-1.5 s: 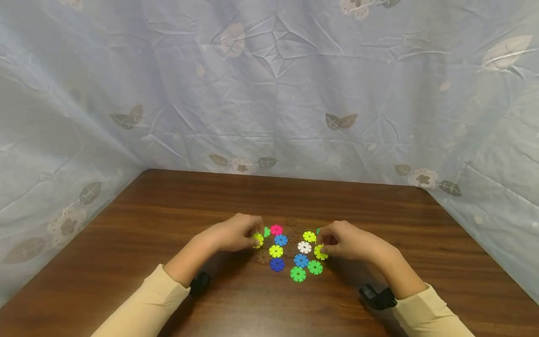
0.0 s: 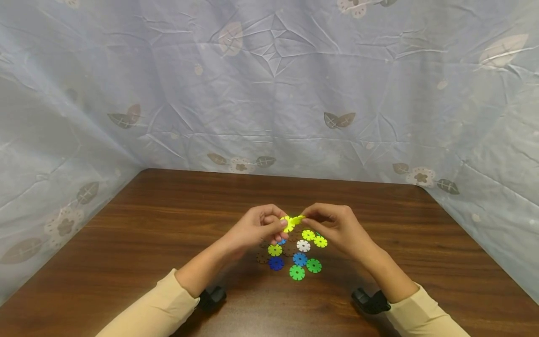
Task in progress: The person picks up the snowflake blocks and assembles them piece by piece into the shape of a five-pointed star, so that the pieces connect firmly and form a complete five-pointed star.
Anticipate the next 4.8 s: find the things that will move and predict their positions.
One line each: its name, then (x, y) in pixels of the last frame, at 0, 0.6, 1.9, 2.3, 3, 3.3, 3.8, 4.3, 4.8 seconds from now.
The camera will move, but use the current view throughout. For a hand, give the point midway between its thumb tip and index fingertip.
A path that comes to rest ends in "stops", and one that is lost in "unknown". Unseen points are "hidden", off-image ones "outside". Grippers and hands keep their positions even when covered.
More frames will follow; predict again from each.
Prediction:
yellow snowflake block: (287, 225) (288, 224) (280, 213) (281, 213) (282, 215) (284, 216) stops
yellow snowflake block: (296, 220) (295, 220) (286, 202) (287, 201) (289, 204) (290, 204) (292, 207) stops
light green snowflake block: (314, 266) (314, 266) (314, 265) (316, 265) (303, 222) (301, 215) stops
right hand: (301, 222) (300, 222) (311, 265) (312, 259) (306, 223) (306, 217) (304, 218) stops

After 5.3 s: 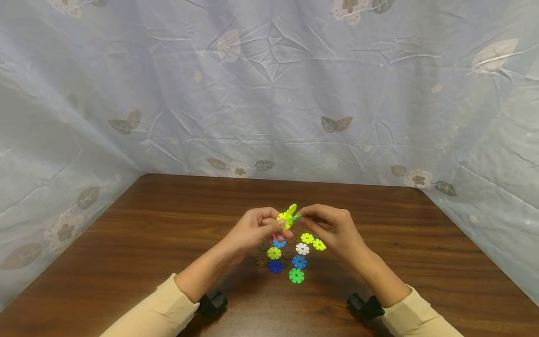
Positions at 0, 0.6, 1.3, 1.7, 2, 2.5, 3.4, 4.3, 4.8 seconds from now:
yellow snowflake block: (285, 221) (286, 223) (284, 222) (270, 212) (250, 209) (241, 219) (241, 221) stops
yellow snowflake block: (291, 210) (291, 212) (290, 211) (277, 201) (257, 201) (245, 211) stops
light green snowflake block: (295, 217) (296, 219) (295, 219) (282, 208) (260, 207) (247, 216) stops
left hand: (285, 224) (288, 217) (287, 223) (273, 214) (253, 210) (240, 221) (240, 226) (247, 215) (261, 254)
right hand: (298, 220) (300, 221) (298, 221) (300, 215) (304, 212) (307, 211) (308, 215) (314, 225) (316, 236)

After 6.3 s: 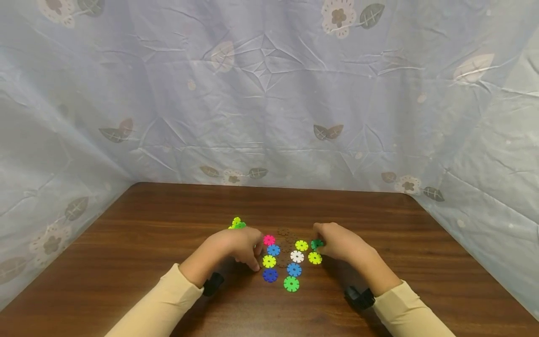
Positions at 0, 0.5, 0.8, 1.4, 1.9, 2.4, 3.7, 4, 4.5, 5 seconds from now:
brown snowflake block: (259, 263) (268, 239) (273, 227) (281, 219) (282, 217) (282, 214) (289, 220) (286, 217) stops
dark green snowflake block: (317, 244) (315, 245) (307, 232) (293, 218) (292, 215) (291, 212) (298, 213) (295, 210) (291, 205) (291, 207)
left hand: (256, 263) (271, 242) (273, 227) (280, 218) (281, 214) (280, 212) (289, 224) (286, 221) (281, 217) (281, 218)
right hand: (316, 247) (314, 240) (305, 232) (298, 220) (297, 216) (297, 215) (300, 211) (302, 210) (313, 257) (313, 259)

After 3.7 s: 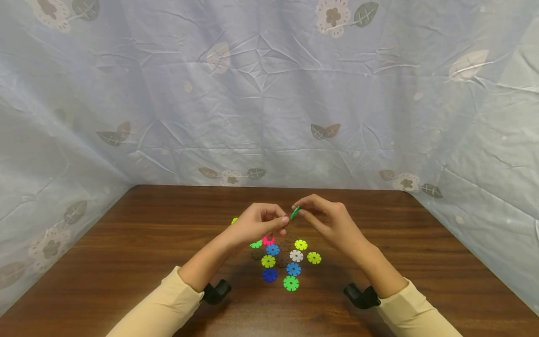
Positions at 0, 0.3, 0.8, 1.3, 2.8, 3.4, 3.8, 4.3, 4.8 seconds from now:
yellow snowflake block: (314, 257) (314, 257) (312, 256) (314, 256) (293, 213) stops
left hand: (287, 224) (284, 221) (279, 217) stops
right hand: (297, 211) (300, 209) (312, 256) (312, 258) (298, 214) stops

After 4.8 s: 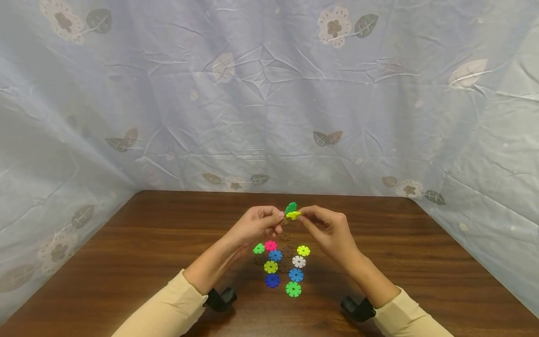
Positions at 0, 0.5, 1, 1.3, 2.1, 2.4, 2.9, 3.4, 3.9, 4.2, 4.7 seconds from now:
brown snowflake block: (286, 219) (285, 218) (282, 220) (274, 223) (214, 239) stops
dark green snowflake block: (291, 208) (291, 206) (287, 209) (277, 213) (220, 228) stops
yellow snowflake block: (293, 215) (293, 214) (290, 216) (281, 220) (222, 234) stops
yellow snowflake block: (270, 267) (270, 267) (270, 267) (270, 267) (270, 267) (270, 267) (270, 267) (270, 267) (273, 267) (271, 268) (265, 278)
left hand: (282, 218) (281, 216) (282, 223) (271, 225) (215, 238) (215, 241) (216, 241) (278, 262) (277, 280) (275, 280) (275, 270)
right hand: (297, 218) (298, 217) (294, 219) (293, 220) (297, 225) (297, 225) (299, 227) (299, 244) (302, 251) (303, 252) (305, 246)

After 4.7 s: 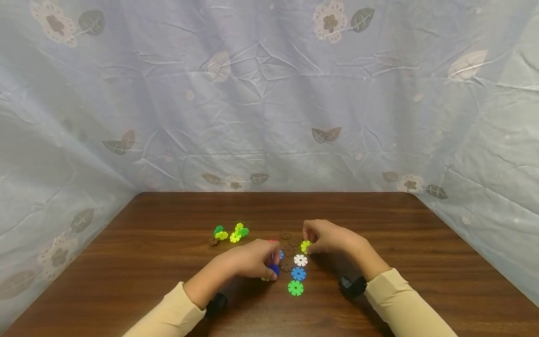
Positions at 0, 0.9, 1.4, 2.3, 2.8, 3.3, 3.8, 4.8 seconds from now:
dark blue snowflake block: (275, 271) (275, 219) (277, 222) stops
yellow snowflake block: (306, 247) (291, 213) (286, 216) stops
white snowflake block: (301, 260) (301, 260) (301, 260) (301, 260) (301, 260) (300, 261) (302, 263) (293, 220)
left hand: (276, 270) (274, 218) (276, 221) stops
right hand: (305, 245) (292, 214) (288, 217) (286, 219) (290, 221) (301, 259) (300, 262) (296, 220)

